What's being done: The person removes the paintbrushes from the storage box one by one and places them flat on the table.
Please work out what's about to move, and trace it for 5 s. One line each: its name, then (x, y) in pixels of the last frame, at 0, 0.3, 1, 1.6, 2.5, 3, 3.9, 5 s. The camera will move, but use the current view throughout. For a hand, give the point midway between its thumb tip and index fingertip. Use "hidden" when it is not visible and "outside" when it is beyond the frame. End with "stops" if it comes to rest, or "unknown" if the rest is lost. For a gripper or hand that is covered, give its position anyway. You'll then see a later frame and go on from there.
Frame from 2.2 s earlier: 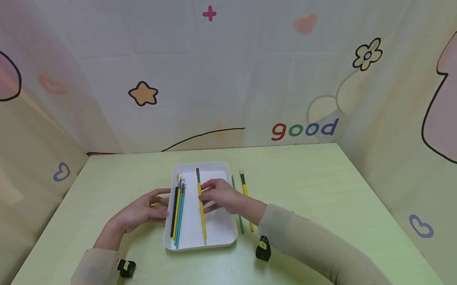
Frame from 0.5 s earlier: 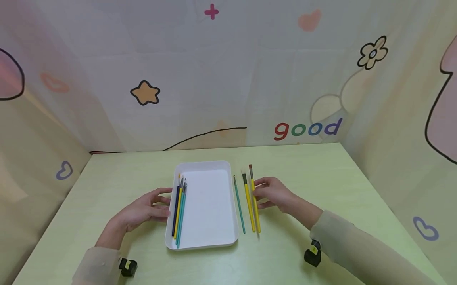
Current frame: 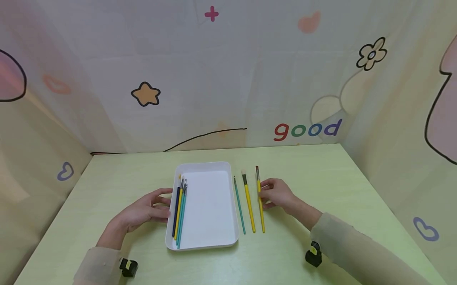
right hand: (259, 187) (260, 188) (260, 189) (259, 189) (238, 180) (219, 189) (199, 195) (188, 196)

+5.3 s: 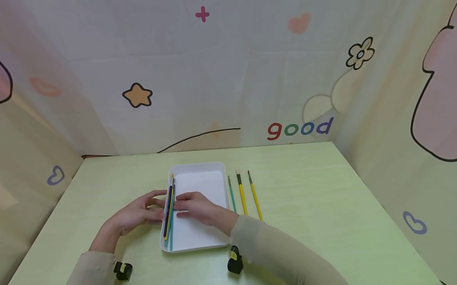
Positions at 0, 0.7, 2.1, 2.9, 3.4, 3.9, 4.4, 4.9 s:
yellow round-tip paintbrush: (170, 211) (170, 212) (169, 213) (181, 209) (191, 206) (204, 202) (220, 199) (238, 197)
right hand: (181, 199) (178, 203) (175, 202) (185, 196) (194, 193) (205, 190) (220, 187) (236, 185)

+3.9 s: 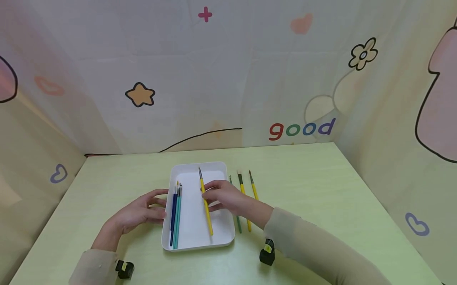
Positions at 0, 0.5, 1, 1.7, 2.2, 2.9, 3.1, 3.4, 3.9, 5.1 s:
yellow round-tip paintbrush: (206, 201) (221, 199) (239, 197) (258, 196) (266, 195) (269, 197) stops
right hand: (206, 189) (221, 186) (238, 185) (256, 182) (264, 183) (266, 187) (266, 188) (266, 187) (264, 180) (208, 187)

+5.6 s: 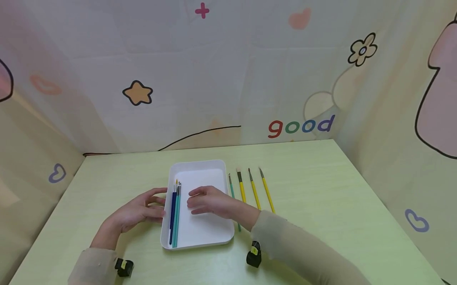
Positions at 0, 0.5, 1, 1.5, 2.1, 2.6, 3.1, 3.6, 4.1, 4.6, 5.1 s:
thin teal paintbrush: (178, 215) (178, 215) (178, 215) (173, 216) (173, 215) (178, 215) (186, 212) (199, 207) (214, 200) (237, 196) (257, 196)
right hand: (194, 195) (185, 198) (184, 197) (179, 204) (179, 206) (182, 204) (189, 199) (201, 194) (216, 188) (236, 186) (254, 185)

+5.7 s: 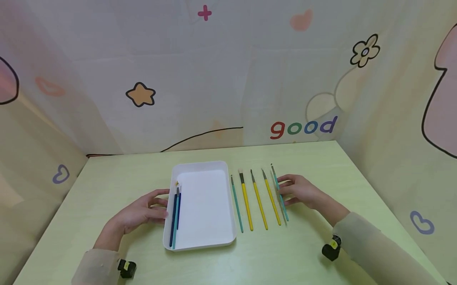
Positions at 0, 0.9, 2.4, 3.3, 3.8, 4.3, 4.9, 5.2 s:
right hand: (275, 183) (281, 188) (252, 177) (214, 186) (201, 197) (192, 194) (186, 192) (183, 196)

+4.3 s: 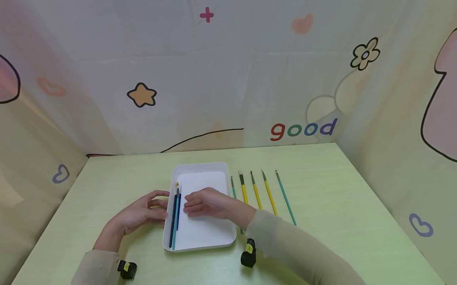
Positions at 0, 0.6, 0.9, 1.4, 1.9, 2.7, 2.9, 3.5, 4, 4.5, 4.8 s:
teal paintbrush: (176, 216) (176, 216) (176, 216) (175, 215) (175, 214) (190, 211) (195, 209) (217, 202) (240, 199) (261, 198) (273, 196)
right hand: (192, 195) (186, 193) (183, 197) (179, 206) (179, 206) (192, 200) (198, 198) (218, 191) (240, 188) (260, 187) (271, 185)

